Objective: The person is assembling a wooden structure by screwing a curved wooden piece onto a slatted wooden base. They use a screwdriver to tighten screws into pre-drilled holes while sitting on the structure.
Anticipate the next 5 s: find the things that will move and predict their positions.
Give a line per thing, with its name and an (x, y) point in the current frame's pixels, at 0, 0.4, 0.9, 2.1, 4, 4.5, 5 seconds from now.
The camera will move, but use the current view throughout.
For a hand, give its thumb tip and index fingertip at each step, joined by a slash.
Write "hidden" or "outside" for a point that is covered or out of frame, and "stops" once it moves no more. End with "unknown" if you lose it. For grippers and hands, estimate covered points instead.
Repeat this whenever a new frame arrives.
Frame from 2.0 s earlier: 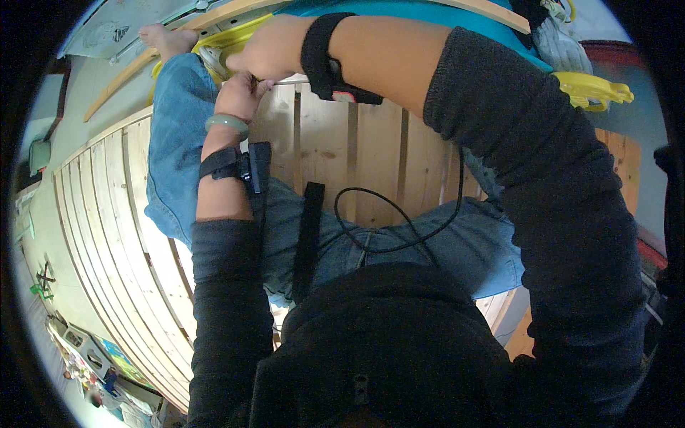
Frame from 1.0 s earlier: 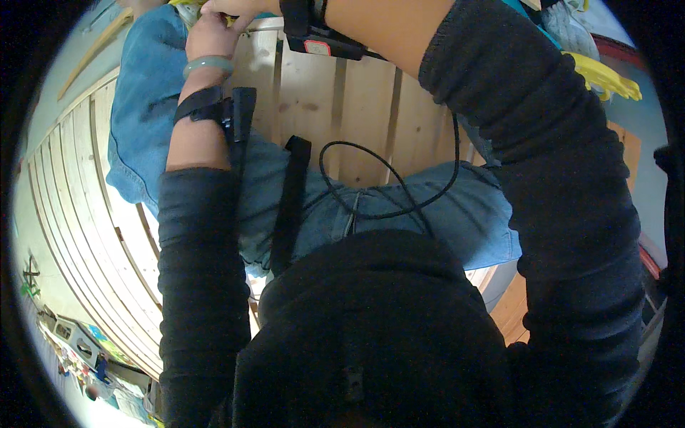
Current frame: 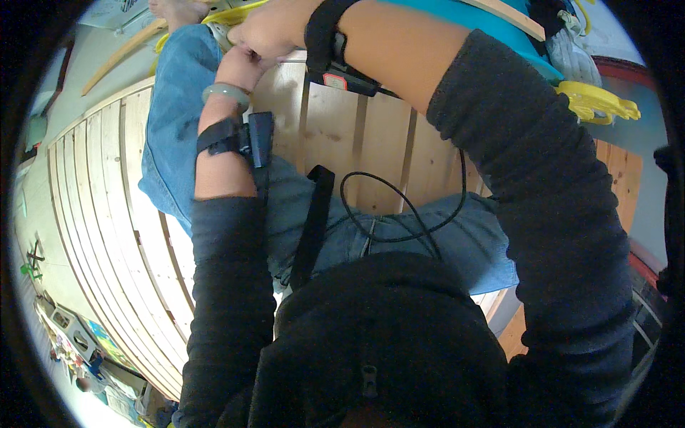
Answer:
yellow and black screwdriver: hidden hidden hidden hidden (255, 26) (255, 33) (372, 37)
left hand: (281, 57)/(265, 49) (273, 54)/(265, 46) (271, 50)/(260, 43) (278, 51)/(262, 47) (277, 48)/(263, 43) (277, 59)/(266, 44) (278, 61)/(274, 60)
right hand: (249, 45)/(253, 42) (254, 55)/(254, 47) (258, 49)/(253, 34) (268, 66)/(255, 45) (253, 38)/(265, 21) (261, 40)/(262, 28) (393, 28)/(385, 26)

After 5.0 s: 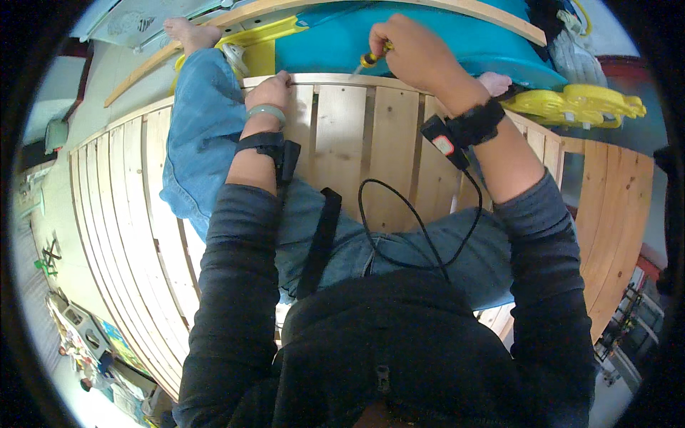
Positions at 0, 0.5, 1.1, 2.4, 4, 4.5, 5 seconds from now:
yellow and black screwdriver: (370, 59) (415, 77) (401, 85) (378, 87) hidden outside (140, 78)
left hand: (289, 83)/(286, 83) (281, 84)/(273, 87) (277, 80)/(267, 86) (126, 206)/(141, 209) (155, 251)/(159, 258) (210, 330)/(208, 332) (213, 330)/(214, 333)
right hand: (390, 49)/(381, 47) (432, 77)/(427, 72) (414, 86)/(411, 83) (399, 59)/(408, 65) (575, 155)/(576, 155) outside (123, 70)/(128, 56)

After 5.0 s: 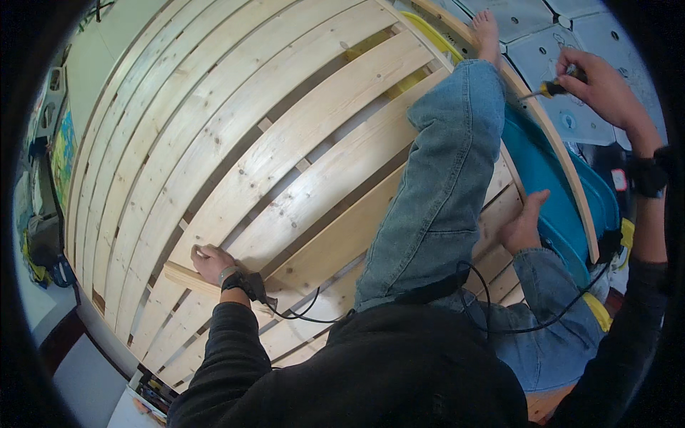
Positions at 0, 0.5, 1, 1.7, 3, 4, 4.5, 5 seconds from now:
yellow and black screwdriver: (549, 89) outside outside (530, 35) (541, 140) (511, 138) stops
left hand: (202, 246)/(195, 247) (207, 250)/(200, 251) (211, 246)/(207, 246) (203, 243)/(200, 241) (203, 254)/(198, 253) (474, 146)/(479, 155) (470, 148)/(473, 148) (470, 149)/(470, 153)
right hand: (562, 78)/(568, 79) outside unknown

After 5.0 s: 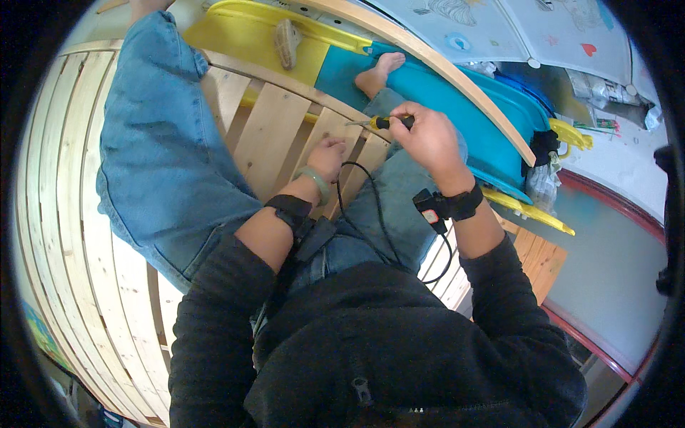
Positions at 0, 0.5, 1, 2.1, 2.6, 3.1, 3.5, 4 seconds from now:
left hand: (342, 142)/(345, 143) (345, 140)/(348, 140) (363, 142)/(359, 139) (361, 127)/(359, 113) (362, 120)/(361, 104) (378, 124)/(375, 111) (375, 130)/(371, 119) (364, 129)/(361, 117)
right hand: (395, 121)/(397, 115) (380, 121)/(393, 120) (383, 115)/(369, 106) (375, 136)/(375, 122) (374, 127)/(378, 106) (389, 126)/(388, 112) (389, 131)/(387, 114) (370, 130)/(358, 120)

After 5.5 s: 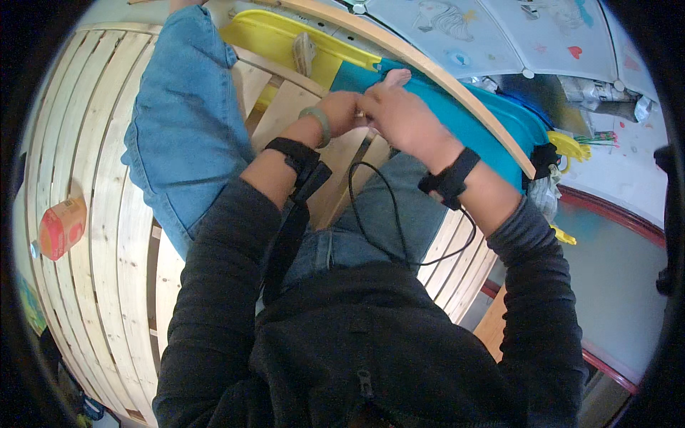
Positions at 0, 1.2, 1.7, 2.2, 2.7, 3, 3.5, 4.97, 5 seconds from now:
yellow and black screwdriver: (364, 113) (388, 113) (389, 113) (380, 115) (378, 112) hidden hidden (371, 105) (375, 106)
left hand: (374, 128)/(375, 108) (384, 119)/(395, 87) (391, 123)/(393, 93) (391, 119)/(389, 76) (380, 119)/(391, 77) (379, 120)/(381, 105) (365, 121)/(363, 106) (372, 120)/(374, 99) (371, 119)/(372, 97)
right hand: (370, 116)/(370, 100) (397, 114)/(397, 102) (399, 113)/(397, 98) (380, 112)/(381, 100) (383, 111)/(385, 99) (374, 122)/(360, 103) (368, 114)/(360, 98) (370, 107)/(371, 96) (370, 108)/(371, 97)

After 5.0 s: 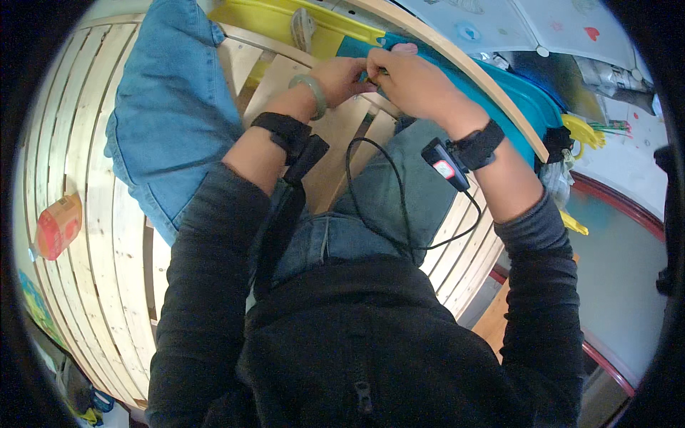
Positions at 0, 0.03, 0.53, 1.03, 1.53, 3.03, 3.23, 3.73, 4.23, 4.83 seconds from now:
yellow and black screwdriver: (372, 77) (377, 78) (434, 88) (409, 107) (349, 64) hidden hidden hidden hidden (302, 25)
left hand: (375, 94)/(376, 72) (374, 93)/(375, 70) (348, 99)/(354, 87) (325, 67)/(324, 78) (236, 56)/(246, 65) (307, 63)/(304, 48) (308, 58)/(293, 49) (301, 55)/(295, 42) (300, 50)/(287, 40) (298, 54)/(291, 46)
right hand: (371, 79)/(372, 67) (370, 79)/(372, 68) (453, 93)/(450, 86) (435, 110)/(428, 110) (358, 60)/(365, 60) (297, 50)/(288, 46) (301, 41)/(302, 26) (294, 57)/(291, 48) (285, 34)/(295, 32) (300, 35)/(308, 32)

